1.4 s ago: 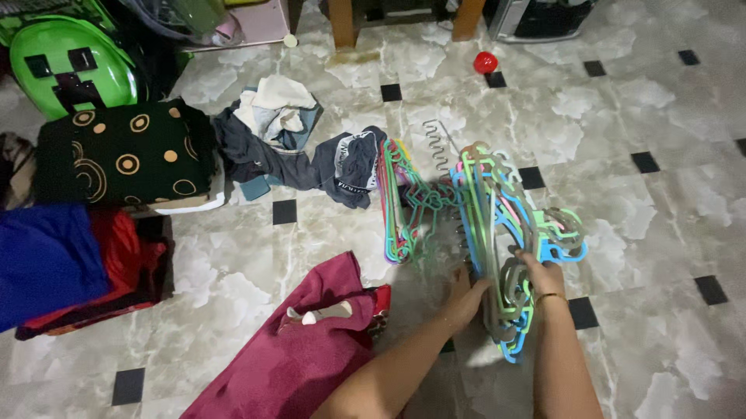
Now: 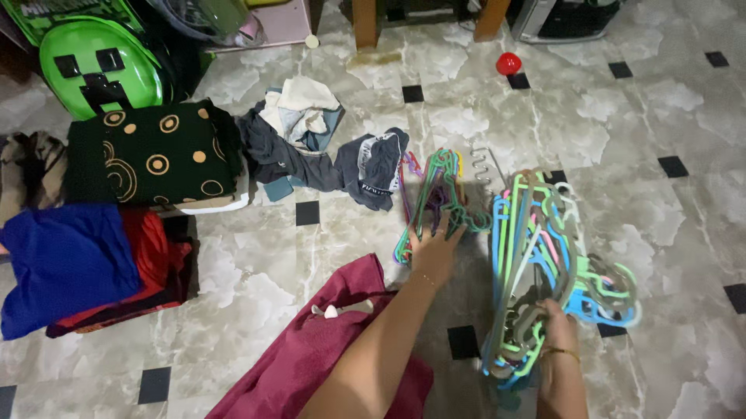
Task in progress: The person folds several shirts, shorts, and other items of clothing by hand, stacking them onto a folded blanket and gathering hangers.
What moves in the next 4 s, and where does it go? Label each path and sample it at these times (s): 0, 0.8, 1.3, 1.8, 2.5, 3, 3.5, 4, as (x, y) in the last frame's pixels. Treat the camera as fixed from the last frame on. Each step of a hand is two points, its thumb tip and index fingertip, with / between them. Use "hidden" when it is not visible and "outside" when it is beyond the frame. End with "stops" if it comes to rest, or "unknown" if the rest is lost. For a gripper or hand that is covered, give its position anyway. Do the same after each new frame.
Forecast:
bunch of large blue and pastel hangers: (539, 274) (369, 212) (283, 266) (278, 262) (258, 263) (261, 264) (248, 282) (274, 268)
left hand: (457, 257)/(464, 224) (157, 221)/(139, 194) (246, 274)/(212, 223) (224, 242)/(239, 215) (291, 271)/(243, 250) (292, 261)/(261, 263) (273, 280)/(260, 247) (300, 274)/(293, 240)
right hand: (548, 303)/(544, 307) (400, 260)/(407, 235) (312, 282)/(324, 258) (289, 292)/(303, 262) (262, 274)/(273, 247) (281, 284)/(292, 265) (302, 279)/(297, 270) (303, 277)/(285, 276)

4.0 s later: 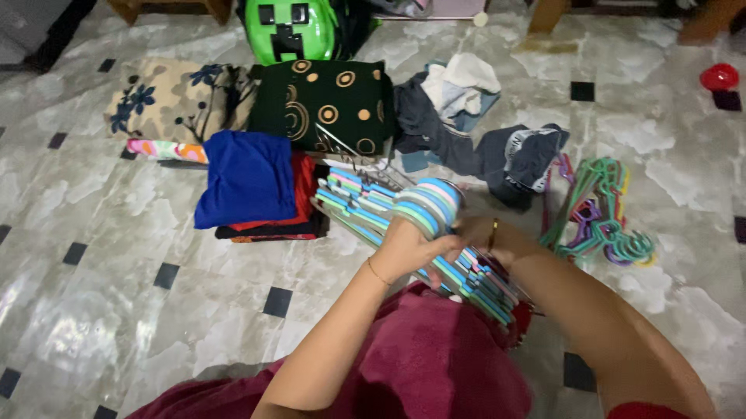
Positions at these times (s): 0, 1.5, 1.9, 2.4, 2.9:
bunch of large blue and pastel hangers: (420, 230) outside (742, 311) (627, 265) (454, 363)
bunch of small green and purple hangers: (592, 212) (573, 213) (575, 222) (382, 278) outside
left hand: (463, 242)/(456, 209) (562, 244)/(556, 243) (574, 264)/(575, 257) (403, 305)/(406, 298) outside
right hand: (436, 248)/(413, 242) (656, 327)/(671, 333) (663, 313)/(665, 310) (584, 315)/(574, 287) (431, 410)/(419, 366)

